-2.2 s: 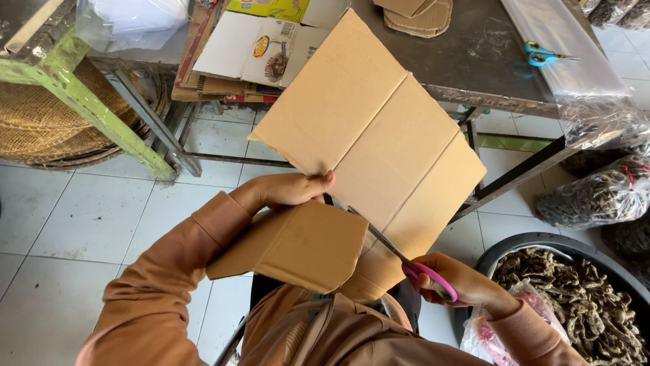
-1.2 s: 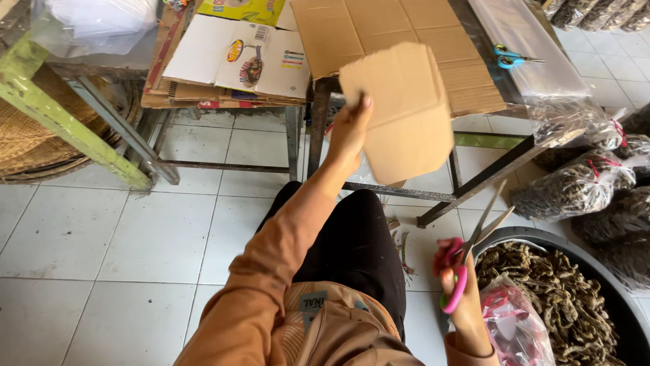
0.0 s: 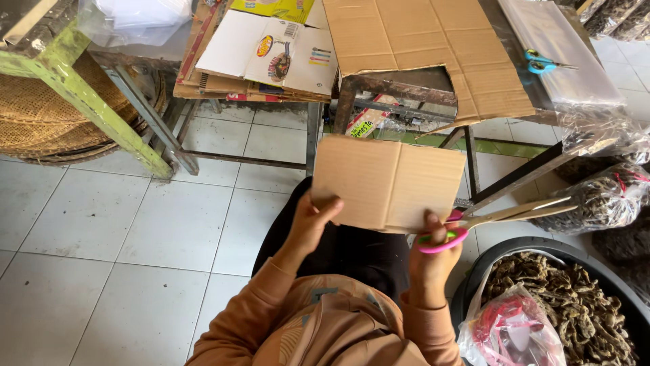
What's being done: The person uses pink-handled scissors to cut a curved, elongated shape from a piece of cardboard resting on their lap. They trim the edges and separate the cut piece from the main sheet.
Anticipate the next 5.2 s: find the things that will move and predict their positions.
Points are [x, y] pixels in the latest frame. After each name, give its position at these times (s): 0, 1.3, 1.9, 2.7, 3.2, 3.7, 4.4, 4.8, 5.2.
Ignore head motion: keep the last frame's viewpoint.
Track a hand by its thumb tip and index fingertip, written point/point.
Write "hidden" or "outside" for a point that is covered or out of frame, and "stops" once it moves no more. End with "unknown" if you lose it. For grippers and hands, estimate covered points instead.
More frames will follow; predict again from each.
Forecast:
pink-handled scissors: [469, 222] [414, 234] [419, 237] [428, 249] [438, 243] [423, 234] [424, 236] [430, 240] [429, 242]
small rounded cardboard piece: [388, 185] [352, 186] [350, 171] [369, 162] [374, 177] [381, 203] [376, 219] [370, 214] [353, 209]
left hand: [341, 201]/[341, 193] [369, 221]/[366, 234] [360, 220]/[362, 212] [357, 210]/[359, 180] [353, 200]/[336, 210] [351, 205]/[350, 207] [351, 213]/[349, 217] [344, 207]/[345, 197] [338, 197]/[335, 188]
right hand: [428, 220]/[435, 215] [402, 254]/[395, 246] [410, 257]/[400, 254] [411, 273]/[413, 262] [426, 265]/[415, 261] [405, 251]/[408, 246] [406, 251]/[411, 253] [411, 254]/[416, 258] [413, 260]/[415, 258]

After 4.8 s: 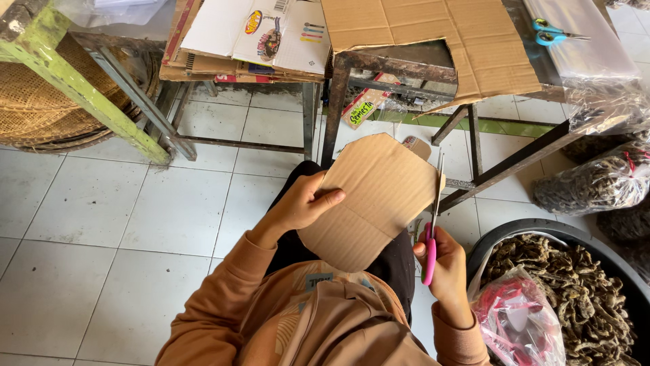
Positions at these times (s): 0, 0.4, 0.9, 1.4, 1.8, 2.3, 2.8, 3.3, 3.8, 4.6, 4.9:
pink-handled scissors: [433, 227] [431, 229] [456, 228] [481, 220] [424, 223] [421, 238] [420, 235] [412, 223] [412, 220] [420, 223] [423, 221]
small rounded cardboard piece: [370, 201] [351, 196] [353, 191] [398, 165] [358, 158] [351, 161] [364, 158] [369, 155] [373, 166] [380, 190] [381, 205]
left hand: [341, 194]/[343, 183] [335, 184]/[332, 174] [348, 175]/[351, 163] [330, 190]/[371, 168] [354, 203]/[355, 185] [344, 206]/[346, 179] [344, 185]/[337, 184] [341, 145]/[334, 149] [347, 157]/[334, 161] [356, 184]/[340, 181] [359, 197]/[342, 197]
right hand: [413, 242]/[418, 245] [415, 248]/[417, 245] [433, 244]/[426, 241] [435, 221]/[444, 214] [412, 244]/[409, 232] [405, 258]/[412, 262] [401, 248]/[418, 257] [394, 229]/[406, 234] [394, 229]/[401, 236] [409, 230]/[408, 240] [413, 231]/[413, 243]

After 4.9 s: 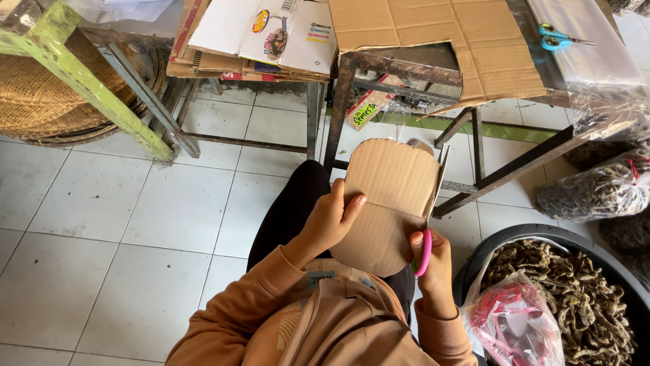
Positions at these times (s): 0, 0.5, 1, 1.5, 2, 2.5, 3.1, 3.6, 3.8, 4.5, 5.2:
pink-handled scissors: [428, 225] [443, 219] [402, 239] [403, 242] [406, 252] [410, 250] [411, 250] [412, 252] [414, 247] [419, 239] [457, 224]
small rounded cardboard piece: [386, 207] [351, 166] [341, 153] [354, 168] [366, 184] [373, 189] [372, 199] [377, 207] [375, 205] [379, 215] [384, 248]
left hand: [364, 199]/[347, 198] [323, 169]/[322, 175] [314, 164]/[314, 168] [330, 172]/[321, 171] [341, 182]/[331, 182] [347, 184]/[336, 180] [346, 192]/[335, 188] [350, 198]/[338, 192] [348, 198]/[336, 194] [353, 208]/[338, 207] [365, 238]/[352, 229]
right hand: [417, 234]/[416, 247] [424, 235]/[418, 224] [385, 252]/[392, 251] [384, 252]/[394, 251] [381, 260]/[404, 255] [388, 260]/[400, 255] [394, 266]/[390, 249] [398, 272]/[392, 247] [395, 260]/[394, 257] [408, 255]/[402, 255] [444, 233]/[429, 233]

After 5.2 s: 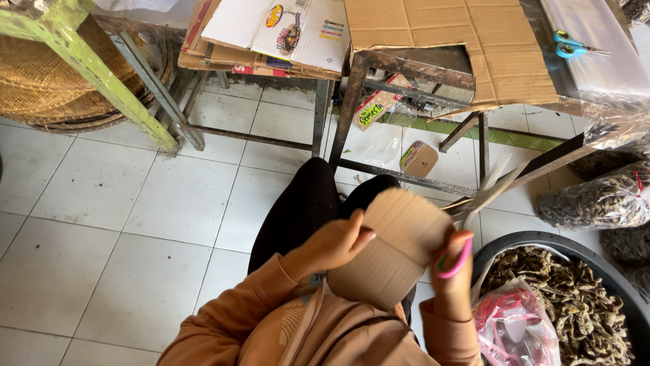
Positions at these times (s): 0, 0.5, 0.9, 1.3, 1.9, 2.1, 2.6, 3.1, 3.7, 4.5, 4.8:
pink-handled scissors: [465, 226] [436, 226] [435, 226] [440, 223] [415, 222] [415, 225] [419, 224] [476, 218] [436, 216] [427, 225] [432, 230]
small rounded cardboard piece: [390, 247] [372, 193] [384, 190] [362, 166] [367, 196] [367, 198] [358, 195] [397, 174] [361, 166] [359, 194] [350, 204]
left hand: [371, 236]/[359, 227] [342, 176]/[344, 183] [348, 181]/[358, 182] [325, 165]/[326, 162] [339, 166]/[336, 164] [341, 168]/[337, 165] [336, 165]/[331, 160] [370, 191]/[361, 184] [362, 198]/[358, 191] [325, 171]/[323, 176] [332, 174]/[322, 175]
right hand: [452, 234]/[436, 234] [423, 239]/[415, 232] [405, 241]/[408, 232] [415, 236]/[413, 228] [394, 239]/[397, 227] [397, 239]/[398, 235] [400, 236]/[405, 243] [433, 213]/[444, 203] [417, 228]/[411, 220] [408, 246]/[419, 231] [411, 255]/[427, 238]

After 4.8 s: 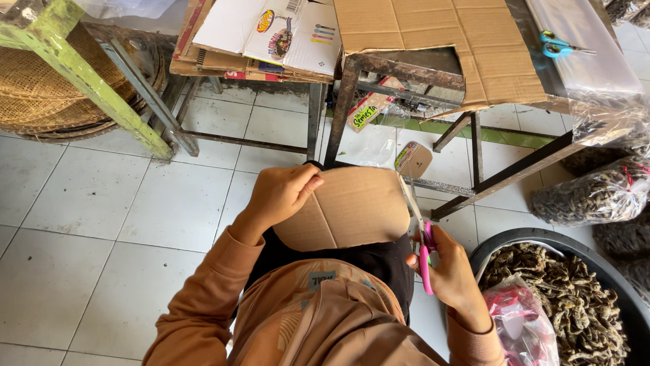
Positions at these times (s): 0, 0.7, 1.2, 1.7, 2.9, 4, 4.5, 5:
pink-handled scissors: [422, 232] [428, 236] [433, 235] [434, 236] [439, 244] [455, 221] [470, 204] [491, 207]
small rounded cardboard piece: [341, 208] [341, 219] [345, 218] [344, 215] [346, 215] [388, 122] [394, 136] [434, 154]
left hand: [323, 179]/[313, 180] [339, 186]/[324, 185] [346, 186]/[329, 183] [347, 183]/[332, 179] [358, 178]/[351, 178] [356, 150]/[356, 132] [380, 182]/[378, 176] [329, 92]/[331, 98]
right hand: [403, 257]/[418, 240] [410, 267]/[425, 249] [414, 264]/[438, 252] [417, 261]/[438, 254] [428, 272]/[428, 252] [435, 242]/[422, 223] [434, 201]/[434, 199] [456, 205]/[464, 201]

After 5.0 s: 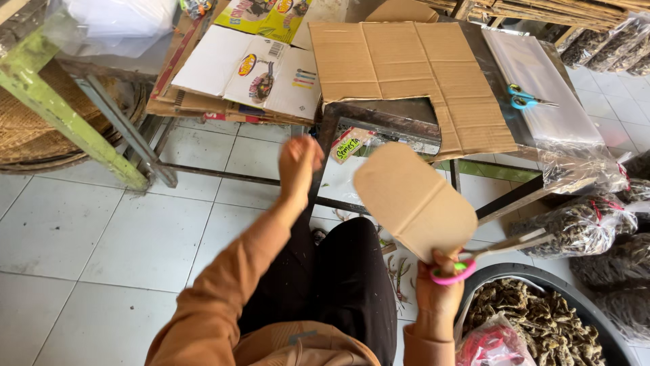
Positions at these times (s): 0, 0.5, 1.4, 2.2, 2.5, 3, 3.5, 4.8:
pink-handled scissors: [473, 257] [512, 287] [378, 254] [361, 250] [361, 249] [360, 250] [375, 260] [375, 260]
large notched cardboard sheet: [416, 69] [409, 78] [336, 221] [334, 219] [333, 218] [332, 219] [332, 219] [328, 209]
small rounded cardboard piece: [415, 201] [446, 233] [319, 260] [313, 255] [312, 254] [311, 255] [310, 256] [321, 249]
left hand: [312, 139]/[314, 144] [315, 64]/[319, 63] [271, 235]/[273, 229] [279, 260]/[264, 230] [278, 258]/[271, 242] [280, 257]/[270, 243] [279, 259]/[269, 244] [291, 256]/[280, 239]
right hand: [439, 255]/[447, 250] [471, 285]/[476, 270] [359, 263]/[365, 269] [349, 270]/[367, 269] [348, 270]/[366, 269] [347, 272]/[366, 270] [362, 264]/[366, 266] [359, 271]/[356, 274]

